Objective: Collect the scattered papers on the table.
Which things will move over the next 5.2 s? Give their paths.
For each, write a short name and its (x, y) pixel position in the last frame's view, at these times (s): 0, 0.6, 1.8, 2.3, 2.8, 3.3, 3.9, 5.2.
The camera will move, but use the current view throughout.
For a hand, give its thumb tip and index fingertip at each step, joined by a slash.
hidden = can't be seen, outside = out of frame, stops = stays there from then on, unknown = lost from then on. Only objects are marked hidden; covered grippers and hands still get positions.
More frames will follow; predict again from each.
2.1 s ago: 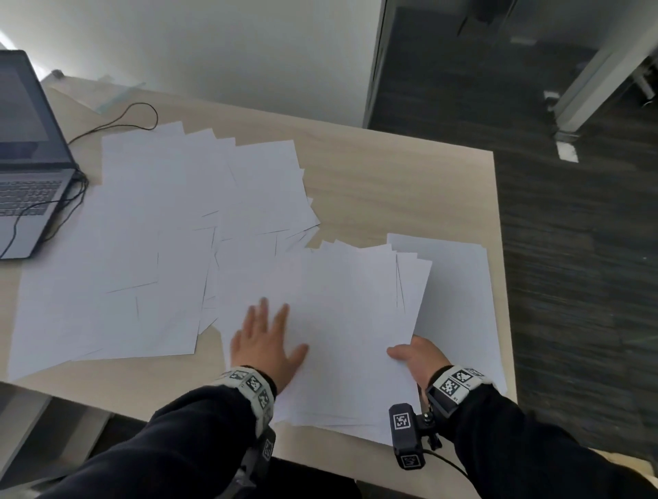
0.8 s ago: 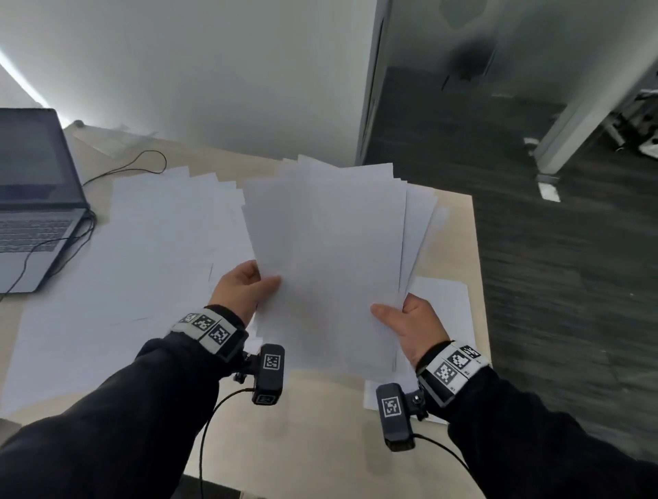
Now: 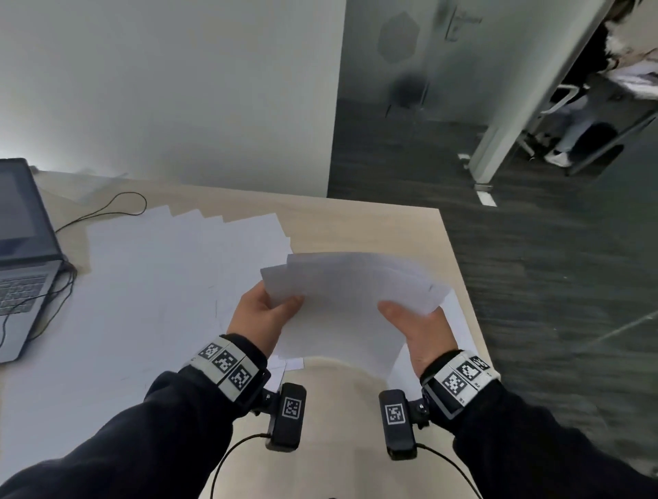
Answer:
bunch of white paper sheets: (347, 309) (360, 326) (353, 337) (349, 344) (353, 343) (417, 344) (416, 355) (441, 343)
left hand: (302, 297)/(300, 281) (303, 259)/(302, 288) (316, 313)/(312, 301) (297, 343)/(299, 329) (311, 344)/(312, 341) (381, 347)/(385, 341) (384, 349)/(388, 339) (219, 372)/(225, 342)
right hand: (380, 301)/(387, 290) (431, 292)/(401, 307) (382, 343)/(389, 326) (376, 364)/(378, 353) (395, 376)/(392, 382) (467, 349)/(462, 344) (469, 336)/(472, 328) (295, 335)/(302, 328)

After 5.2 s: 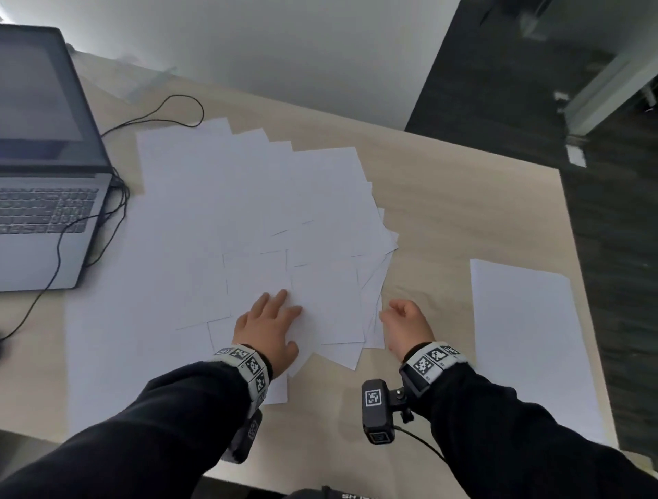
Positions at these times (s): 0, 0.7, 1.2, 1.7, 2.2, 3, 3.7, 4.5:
bunch of white paper sheets: (334, 278) (335, 272) (350, 269) (380, 269) (459, 322) (565, 312) (578, 270) (557, 296)
left hand: (292, 339)/(298, 304) (292, 342)/(298, 303) (300, 334)/(300, 293) (337, 321)/(339, 275) (371, 336)/(367, 293) (491, 301)/(451, 295) (546, 293)/(538, 271) (432, 302)/(388, 263)
right hand: (383, 312)/(387, 302) (358, 294)/(363, 302) (375, 311)/(375, 307) (435, 323)/(430, 317) (508, 358)/(504, 350) (601, 366)/(597, 361) (582, 331)/(587, 325) (589, 335)/(581, 324)

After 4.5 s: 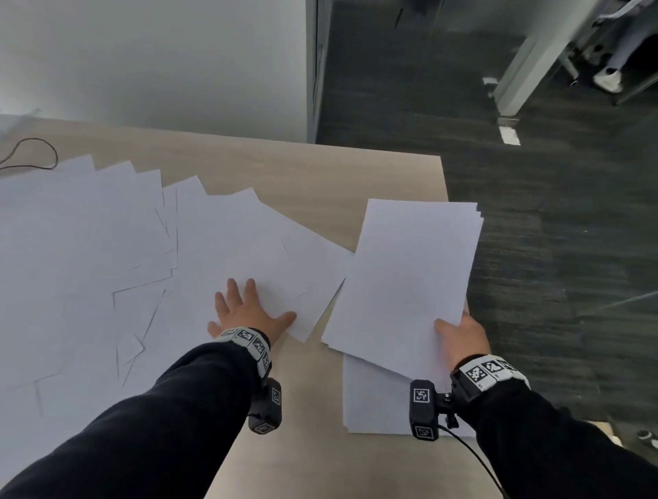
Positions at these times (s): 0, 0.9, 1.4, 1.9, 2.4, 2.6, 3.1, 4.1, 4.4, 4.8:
bunch of white paper sheets: (406, 288) (389, 275) (327, 311) (319, 324) (298, 340) (302, 330) (298, 317) (358, 305) (335, 308) (290, 318)
left hand: (292, 313)/(249, 278) (250, 311)/(244, 286) (252, 330)/(263, 312) (252, 355)/(268, 335) (249, 356)/(261, 334) (243, 348)/(251, 321) (257, 391)/(242, 332) (211, 349)/(196, 330) (231, 317)/(222, 327) (282, 355)/(285, 325)
right hand: (444, 323)/(436, 313) (427, 307)/(420, 301) (366, 329)/(357, 322) (346, 333)/(342, 333) (316, 339)/(320, 337) (329, 338)/(331, 345) (325, 336)/(324, 336) (396, 329)/(389, 325) (372, 328)/(365, 321) (324, 316)/(326, 320)

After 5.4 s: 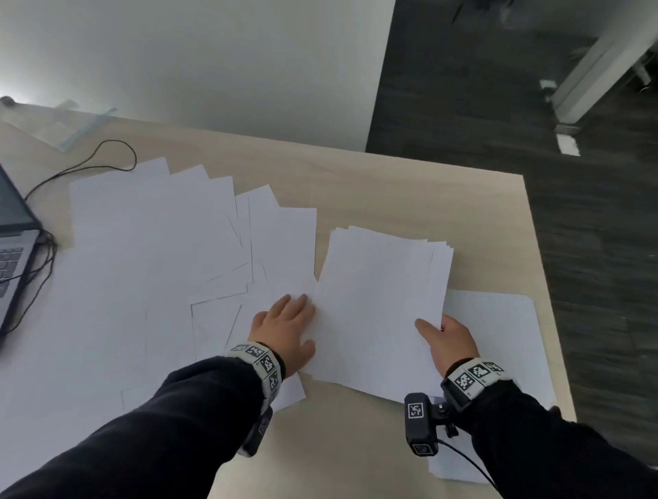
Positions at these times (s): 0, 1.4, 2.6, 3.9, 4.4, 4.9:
bunch of white paper sheets: (380, 312) (393, 305) (382, 359) (392, 343) (420, 336) (494, 395)
left hand: (310, 336)/(312, 297) (311, 285)/(303, 290) (321, 383)/(333, 392) (318, 370)/(327, 346) (354, 358)/(366, 349) (443, 400)/(441, 387)
right hand: (419, 319)/(419, 330) (425, 320)/(424, 316) (445, 387)/(437, 384) (426, 390)/(429, 389) (475, 382)/(466, 365) (563, 424)/(546, 398)

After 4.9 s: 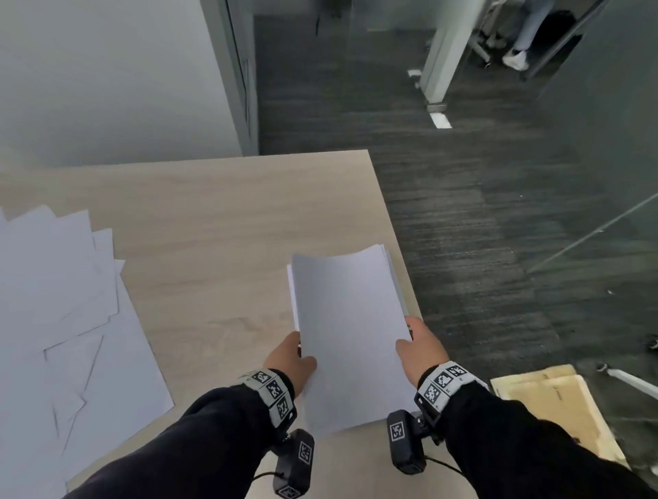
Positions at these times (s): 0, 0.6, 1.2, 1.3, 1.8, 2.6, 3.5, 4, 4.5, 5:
bunch of white paper sheets: (115, 376) (115, 376) (115, 376) (115, 376) (109, 382) (84, 394) (91, 410) (161, 373) (194, 360) (190, 379)
left hand: (309, 357)/(309, 347) (288, 357)/(295, 331) (22, 477)/(26, 446) (5, 483)/outside (13, 495)/outside outside (73, 488)/(88, 421) (28, 460)/outside (46, 443)/(27, 410) (123, 430)/(109, 383)
right hand: (405, 342)/(390, 326) (395, 325)/(397, 308) (184, 372)/(179, 361) (160, 385)/(159, 367) (127, 386)/(151, 370) (104, 425)/(109, 419) (115, 417)/(124, 412) (184, 391)/(192, 383) (218, 382)/(218, 374) (209, 397)/(207, 388)

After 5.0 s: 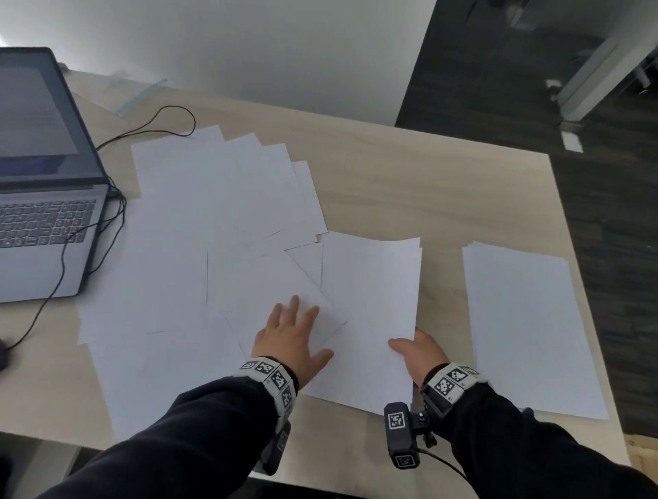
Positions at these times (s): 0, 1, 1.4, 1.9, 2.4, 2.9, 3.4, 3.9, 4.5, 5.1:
bunch of white paper sheets: (365, 321) (376, 322) (376, 322) (386, 324) (380, 337) (376, 336) (380, 334) (341, 312) (300, 313) (314, 310)
left hand: (330, 345)/(314, 301) (281, 309)/(267, 284) (288, 324)/(272, 297) (360, 392)/(369, 376) (340, 401)/(371, 359) (368, 388)/(356, 337) (354, 379)/(338, 330) (231, 357)/(163, 326) (220, 365)/(167, 307) (184, 331)/(174, 314)
right hand: (391, 343)/(386, 334) (412, 347)/(404, 340) (413, 346)/(406, 340) (447, 347)/(440, 339) (426, 362)/(429, 352) (433, 366)/(429, 364) (413, 334)/(412, 339) (378, 327)/(376, 324) (341, 321)/(339, 316) (352, 320)/(348, 317)

